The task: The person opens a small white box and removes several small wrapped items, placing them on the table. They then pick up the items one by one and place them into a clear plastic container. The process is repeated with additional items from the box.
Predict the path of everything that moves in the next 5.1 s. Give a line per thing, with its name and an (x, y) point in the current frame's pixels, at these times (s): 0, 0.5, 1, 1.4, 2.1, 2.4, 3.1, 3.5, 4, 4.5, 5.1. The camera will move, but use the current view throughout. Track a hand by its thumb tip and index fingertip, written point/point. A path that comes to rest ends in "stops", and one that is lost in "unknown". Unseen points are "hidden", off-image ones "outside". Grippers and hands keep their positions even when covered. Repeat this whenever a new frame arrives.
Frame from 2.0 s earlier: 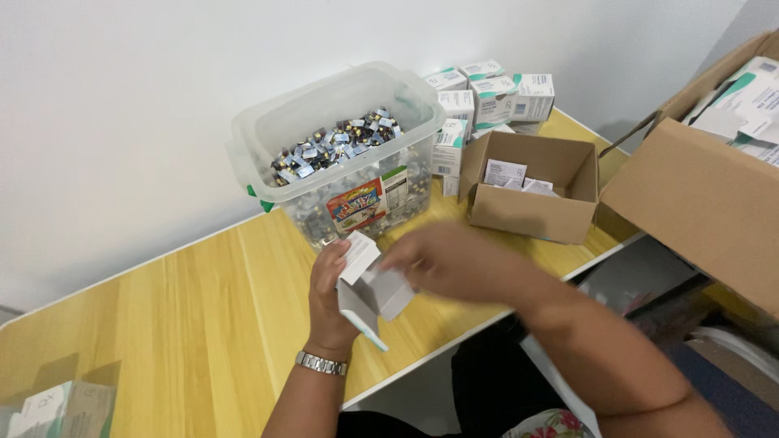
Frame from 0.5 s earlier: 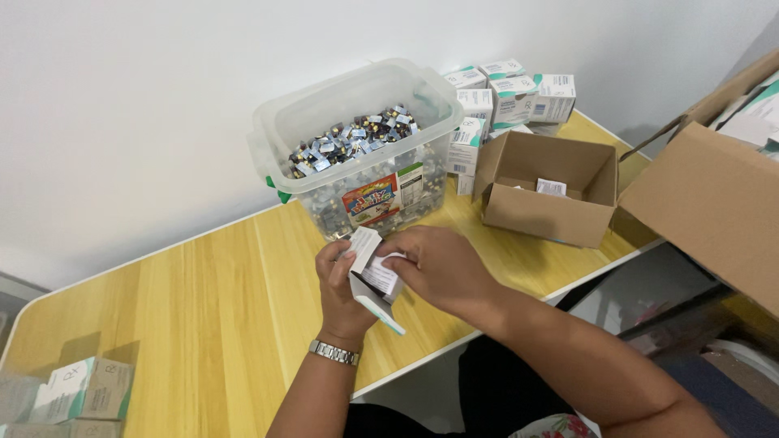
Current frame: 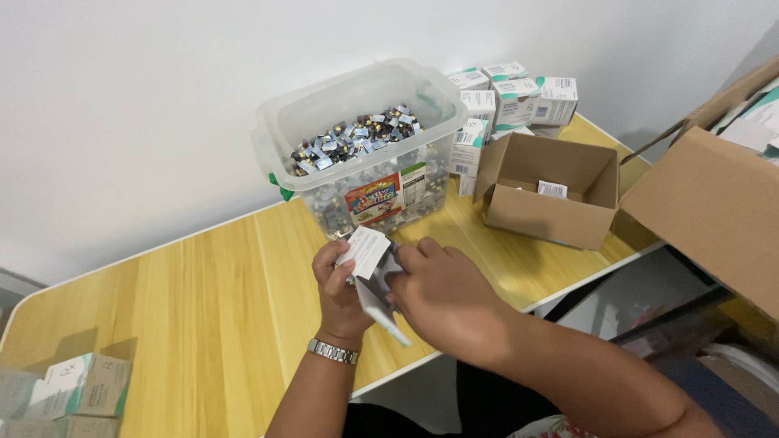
small white carton with flaps: (374, 277) (377, 286) (375, 285) (373, 284) (373, 285) (368, 283) (373, 279) (369, 282) (336, 275) (255, 268) (297, 262)
folded paper leaflet: (385, 277) hidden hidden hidden hidden hidden hidden hidden (341, 259) (272, 250) (299, 264)
handful of blister-wrapped capsules: hidden hidden hidden hidden hidden hidden hidden hidden hidden (359, 278) (352, 295)
left hand: (398, 289)/(351, 264) (382, 271)/(354, 268) (392, 284)/(357, 265) (398, 287)/(355, 260) (392, 282)/(352, 259) (387, 278)/(350, 256) (395, 274)/(351, 261) (399, 290)/(345, 270) (329, 255)/(300, 251) (307, 254)/(292, 248) (323, 290)/(280, 241)
right hand: (398, 307)/(401, 293) (421, 319)/(403, 307) (395, 283)/(389, 277) (392, 280)/(386, 273) (397, 281)/(397, 279) (394, 279)/(390, 274) (419, 308)/(409, 294) (401, 302)/(399, 288) (389, 273)/(370, 270) (399, 281)/(395, 277) (349, 330)/(325, 280)

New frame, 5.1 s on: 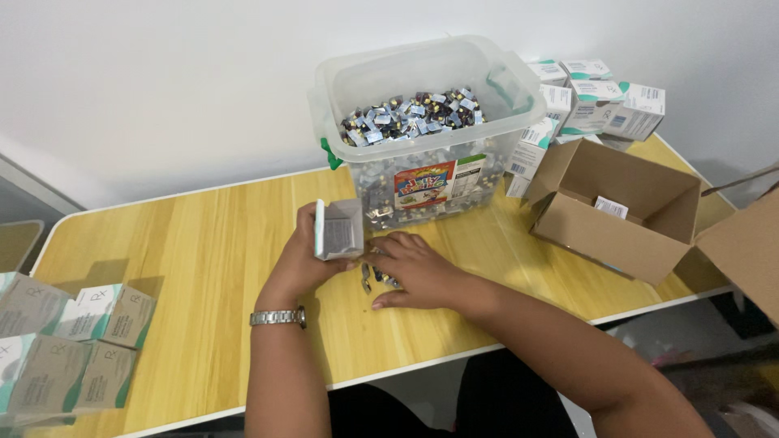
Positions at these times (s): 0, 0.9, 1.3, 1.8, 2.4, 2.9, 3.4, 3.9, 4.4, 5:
handful of blister-wrapped capsules: (385, 275) (416, 241) (412, 246) (411, 245) (419, 238) (421, 242) (420, 250) (417, 255) (420, 259) (430, 246)
single blister-wrapped capsule: (365, 277) (365, 277) (369, 273) (378, 271) (425, 258) (416, 239) hidden hidden hidden hidden
left hand: (356, 264)/(323, 206) (339, 304)/(334, 298) (352, 314)/(355, 287) (376, 295)/(371, 280) (404, 260)/(409, 264) (405, 250)/(402, 245) (405, 255)/(404, 236) (377, 235)/(391, 239) (404, 246)/(403, 237) (399, 243)/(403, 239)
right hand: (376, 310)/(360, 255) (403, 231)/(403, 235) (420, 216)/(391, 231) (417, 213)/(389, 229) (427, 204)/(398, 219) (423, 217)/(400, 226) (418, 222)/(397, 237) (414, 234)/(394, 236) (408, 241)/(398, 238) (416, 218)/(410, 222)

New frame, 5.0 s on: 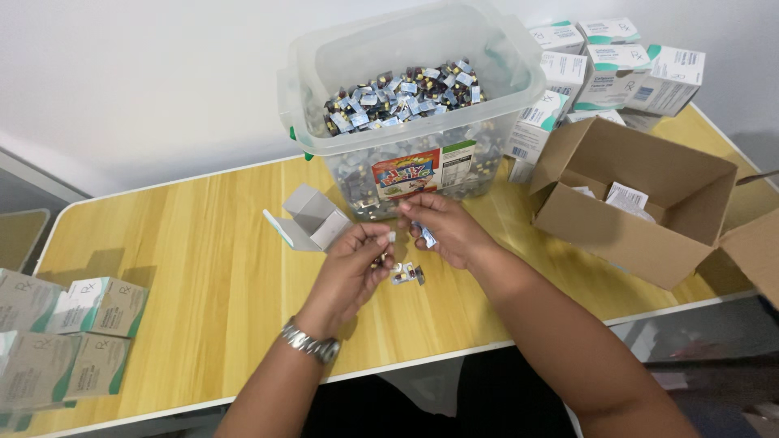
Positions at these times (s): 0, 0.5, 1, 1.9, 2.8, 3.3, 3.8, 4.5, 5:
small white carton with flaps: (316, 224) (316, 224) (340, 232) (345, 269) (331, 250) (325, 245) (325, 245) (325, 245) (316, 247)
left hand: (384, 237)/(390, 232) (305, 195)/(315, 191) (335, 218)/(334, 211) (336, 318)/(334, 298) (351, 284)/(286, 229) (419, 267)/(410, 221) (421, 256)/(414, 224) (416, 272)/(407, 273) (312, 240)/(245, 203)
right hand: (407, 207)/(402, 210) (400, 213)/(397, 216) (399, 217)/(394, 220) (396, 228)/(389, 227) (404, 205)/(386, 217) (417, 187)/(383, 208) (421, 185)/(385, 213) (408, 205)/(406, 222) (290, 163)/(294, 196)

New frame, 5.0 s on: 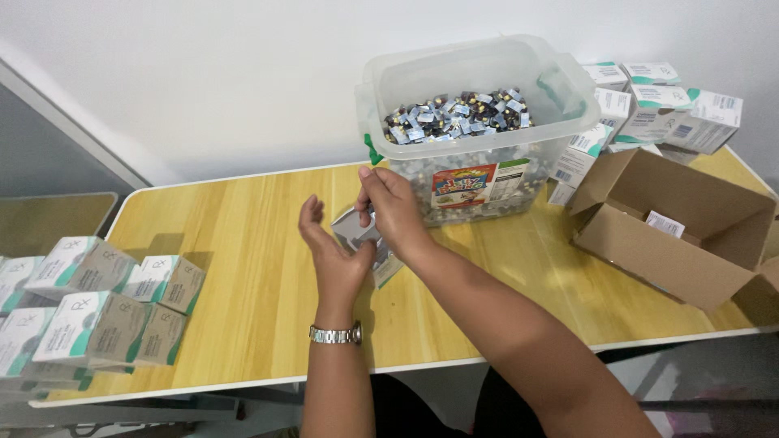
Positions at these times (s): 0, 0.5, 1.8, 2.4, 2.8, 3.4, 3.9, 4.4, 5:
small white carton with flaps: (368, 246) (367, 245) (355, 231) (356, 234) (358, 232) (360, 235) (355, 244) stops
handful of blister-wrapped capsules: hidden hidden hidden hidden (459, 124) (476, 229) (454, 275) (462, 275) (471, 265)
left hand: (367, 238)/(314, 198) (356, 243)/(327, 200) (349, 235)/(299, 219) (354, 237)/(314, 221) (356, 234)/(319, 216) (365, 241)/(345, 231) (439, 272)/(448, 260) (445, 290)/(449, 268) (444, 284)/(443, 258)
right hand: (362, 165)/(360, 195) (376, 186)/(351, 191) (451, 173)/(458, 160) (444, 174)/(444, 173) (437, 124)/(444, 127) (460, 239)/(465, 243) (454, 270)/(452, 264) (488, 247)/(470, 239) (470, 275)/(464, 257)

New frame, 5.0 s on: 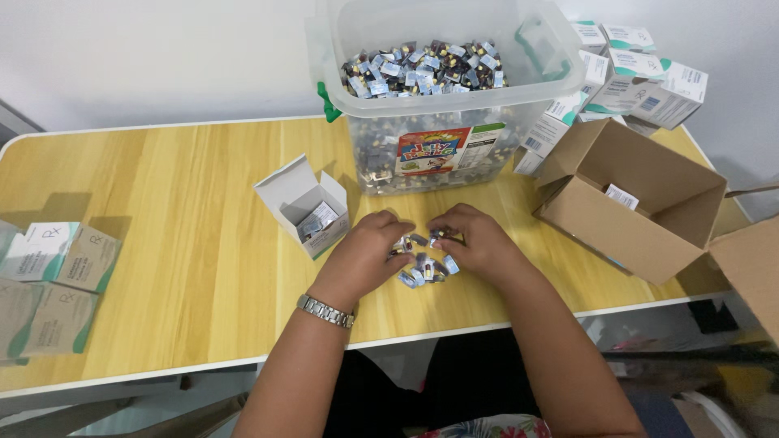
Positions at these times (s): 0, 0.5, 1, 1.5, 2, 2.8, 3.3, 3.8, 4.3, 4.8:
handful of blister-wrapped capsules: (438, 237) (440, 236) (449, 234) (458, 225) (457, 221) (437, 235) (413, 199) (317, 218) stops
small bunch of blister-wrapped capsules: (427, 270) (427, 270) (427, 270) (427, 270) (427, 270) (427, 270) (427, 270) (427, 270) (427, 270) (453, 246)
left hand: (410, 260)/(411, 231) (406, 250)/(416, 238) (411, 249)/(408, 243) (416, 241)/(412, 235) (417, 231)/(415, 223) (416, 232)/(424, 217) (399, 230)/(402, 219) (404, 224)/(389, 178) (395, 234)/(408, 222) (397, 233)/(407, 229)
right hand: (437, 248)/(431, 228) (437, 252)/(429, 225) (442, 244)/(438, 234) (443, 233)/(442, 225) (468, 200)/(451, 200) (468, 192)/(422, 214) (458, 157)/(405, 180) (354, 128)/(315, 157) (447, 286)/(426, 245) (442, 256)/(439, 243)

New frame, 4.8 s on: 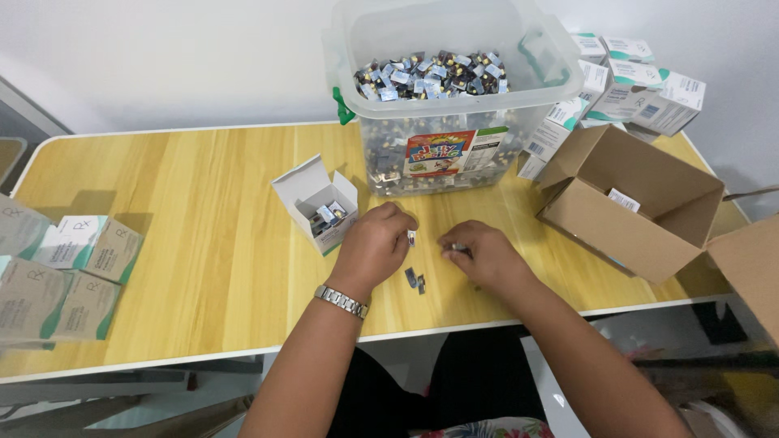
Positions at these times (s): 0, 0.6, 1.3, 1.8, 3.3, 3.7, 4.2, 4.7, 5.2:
small bunch of blister-wrapped capsules: (456, 247) (437, 221) (442, 221) (441, 222) (444, 224) (443, 226) (454, 217) (327, 200) (321, 216)
left hand: (403, 232)/(412, 228) (398, 224)/(409, 215) (410, 234)/(427, 220) (419, 234)/(424, 221) (421, 234)/(417, 227) (424, 231)/(417, 226) (418, 230)/(413, 226) (416, 225)/(404, 184) (412, 228)/(410, 218)
right hand: (446, 256)/(443, 244) (454, 203)/(430, 205) (451, 209)/(431, 204) (456, 208)/(431, 206) (459, 206)/(435, 207) (451, 215)/(434, 207) (468, 197)/(452, 200) (348, 155)/(322, 174) (426, 155)/(390, 156)

